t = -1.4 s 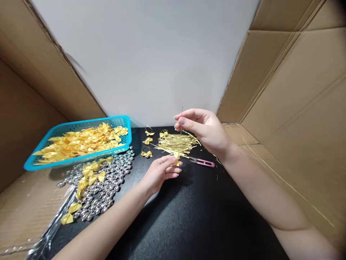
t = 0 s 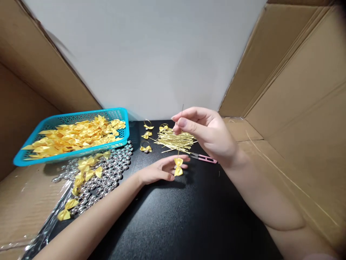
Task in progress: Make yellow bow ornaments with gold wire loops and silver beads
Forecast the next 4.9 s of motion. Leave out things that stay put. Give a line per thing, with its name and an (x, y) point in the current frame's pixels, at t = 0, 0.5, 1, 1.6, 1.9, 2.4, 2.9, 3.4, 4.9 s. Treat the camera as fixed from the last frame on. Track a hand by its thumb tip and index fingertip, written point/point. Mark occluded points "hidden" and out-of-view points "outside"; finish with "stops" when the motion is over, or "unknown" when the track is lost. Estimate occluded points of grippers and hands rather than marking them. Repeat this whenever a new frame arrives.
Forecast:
yellow bow with silver bead: (178, 167) (192, 165) (186, 171) (182, 163) (188, 171) (194, 178) (183, 165) (177, 165) (171, 174)
thin gold wire: (180, 136) (196, 137) (197, 146) (198, 150) (195, 148) (192, 147) (200, 160) (184, 173) (183, 165)
left hand: (175, 181)/(188, 159) (184, 159)/(195, 177) (187, 169)/(199, 174) (185, 163)/(188, 158) (190, 171)/(191, 170) (199, 181)/(196, 180) (190, 171)/(190, 166) (179, 168)/(184, 159) (178, 179)/(175, 175)
right hand: (175, 122)/(175, 122) (193, 119)/(192, 119) (196, 130)/(195, 129) (196, 136)/(196, 136) (196, 125)/(196, 129) (186, 127)/(187, 129) (200, 134)/(200, 139) (188, 169)/(185, 172) (186, 165)/(183, 167)

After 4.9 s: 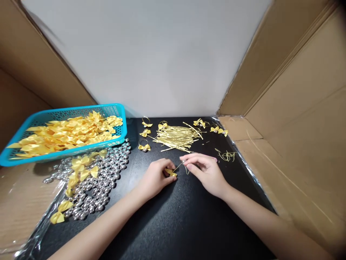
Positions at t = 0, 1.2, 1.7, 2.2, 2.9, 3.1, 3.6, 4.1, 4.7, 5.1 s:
yellow bow with silver bead: (171, 173) (175, 136) (175, 139) (173, 141) (173, 142) (174, 144) (174, 143) (169, 137) (171, 142) (175, 142)
thin gold wire: (184, 165) (180, 104) (173, 112) (167, 115) (160, 118) (157, 120) (154, 122) (153, 120) (154, 123) (156, 123)
left hand: (178, 179)/(175, 174) (178, 138)/(179, 136) (177, 140)/(174, 139) (178, 142)/(176, 141) (178, 141)/(176, 142) (179, 144)/(178, 145) (177, 144)/(176, 144) (174, 138)/(172, 137) (170, 141)/(172, 138) (172, 142)/(172, 139)
right hand: (187, 164)/(184, 167) (181, 74)/(178, 83) (166, 95)/(167, 99) (159, 100)/(160, 102) (150, 107)/(150, 108) (147, 111)/(147, 112) (145, 112)/(146, 113) (146, 112)/(146, 113) (148, 114)/(148, 116) (150, 114)/(150, 115)

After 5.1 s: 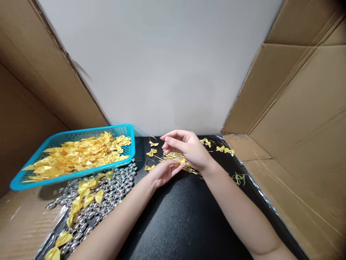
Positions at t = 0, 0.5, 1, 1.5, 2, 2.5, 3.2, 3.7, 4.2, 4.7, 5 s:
yellow bow with silver bead: (182, 162) (171, 147) (183, 161) (197, 201) (192, 215) (194, 207) (193, 193) (201, 207) (199, 209) (205, 224) (204, 210)
thin gold wire: (169, 148) (174, 147) (193, 177) (205, 220) (208, 231) (205, 218) (200, 194) (202, 198) (207, 201) (215, 197) (212, 195)
left hand: (179, 162)/(180, 159) (175, 153)/(175, 150) (177, 166)/(186, 158) (182, 216)/(198, 205) (186, 226)/(198, 201) (199, 213)/(196, 213) (196, 195)/(196, 200) (203, 199)/(207, 205) (206, 213)/(209, 210) (210, 220)/(220, 224) (208, 212)/(208, 214)
right hand: (163, 140)/(163, 140) (172, 135)/(171, 136) (194, 154)/(192, 156) (203, 197)/(200, 200) (200, 204)/(196, 206) (198, 211)/(194, 211) (206, 169)/(204, 169) (202, 170)/(200, 169) (211, 178)/(209, 176) (217, 176)/(219, 172) (215, 176)/(215, 172)

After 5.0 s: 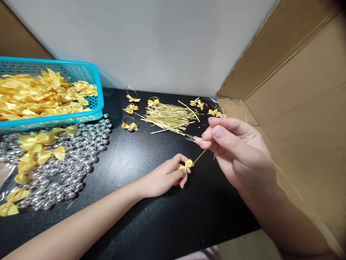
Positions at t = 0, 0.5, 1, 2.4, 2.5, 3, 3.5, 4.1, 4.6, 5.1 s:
yellow bow with silver bead: (187, 167) (187, 162) (190, 167) (186, 164) (185, 163) (179, 152) (168, 141) (162, 135) (167, 141) (175, 148)
thin gold wire: (203, 152) (205, 148) (208, 146) (204, 146) (204, 146) (198, 160) (189, 154) (189, 139) (184, 148) (180, 156)
left hand: (190, 169)/(190, 170) (189, 162)/(187, 165) (193, 166)/(195, 169) (194, 169)/(194, 165) (193, 168)/(193, 162) (184, 155)/(185, 151) (171, 145)/(171, 138) (165, 137)/(167, 134) (170, 142)/(173, 139) (177, 151)/(179, 146)
right hand: (211, 129)/(214, 124) (215, 121)/(214, 118) (218, 112)/(215, 110) (223, 109)/(220, 107) (225, 108)/(224, 107) (202, 144)/(203, 139) (196, 146)/(197, 140) (216, 129)/(217, 133) (195, 144)/(196, 145) (182, 153)/(180, 157)

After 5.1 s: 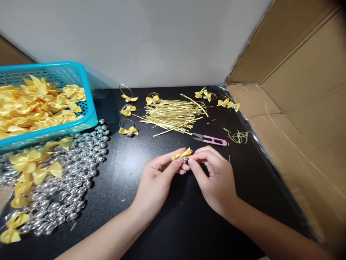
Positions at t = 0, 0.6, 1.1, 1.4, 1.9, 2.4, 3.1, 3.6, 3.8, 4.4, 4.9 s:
left hand: (185, 158)/(187, 151) (185, 160)/(186, 150) (187, 161)/(186, 151) (187, 161)/(187, 151) (187, 161)/(187, 151) (187, 161)/(187, 151) (187, 161)/(186, 151) (188, 161)/(189, 152) (188, 162)/(188, 153) (188, 161)/(181, 165) (187, 160)/(180, 165)
right hand: (192, 160)/(190, 165) (190, 167)/(193, 167) (189, 169)/(198, 168) (190, 168)/(199, 169) (190, 168)/(199, 169) (189, 169)/(199, 170) (191, 169)/(199, 171) (190, 170)/(200, 172) (190, 169)/(200, 172) (191, 171)/(201, 172) (191, 172)/(203, 174)

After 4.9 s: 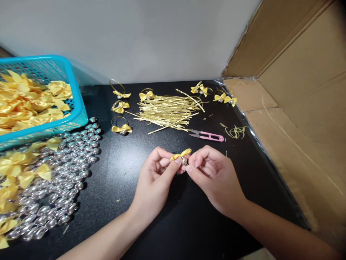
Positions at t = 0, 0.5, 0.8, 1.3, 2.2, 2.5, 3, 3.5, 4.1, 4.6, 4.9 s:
yellow bow with silver bead: (181, 155) (182, 157) (181, 156) (178, 156) (184, 158) (186, 161) (186, 161) (185, 161) (185, 161) (187, 162) (188, 165)
thin gold wire: (188, 165) (188, 165) (188, 165) (190, 170) (192, 180) (191, 181) (192, 183) (191, 183) (190, 181) stops
left hand: (183, 158)/(175, 163) (186, 161)/(177, 166) (185, 162)/(179, 166) (182, 163)/(177, 166) (185, 162)/(177, 168) (187, 164)/(179, 167) (185, 164)/(177, 168) (184, 165)/(177, 168) (186, 165)/(178, 169) (192, 169)/(181, 175) (193, 171)/(182, 176)
right hand: (187, 169)/(198, 171) (187, 168)/(202, 169) (186, 168)/(202, 169) (187, 162)/(188, 158) (192, 168)/(193, 180) (192, 169)/(198, 182) (192, 170)/(198, 184) (191, 170)/(198, 185) (191, 169)/(195, 183) (192, 171)/(197, 184) (194, 172)/(194, 183)

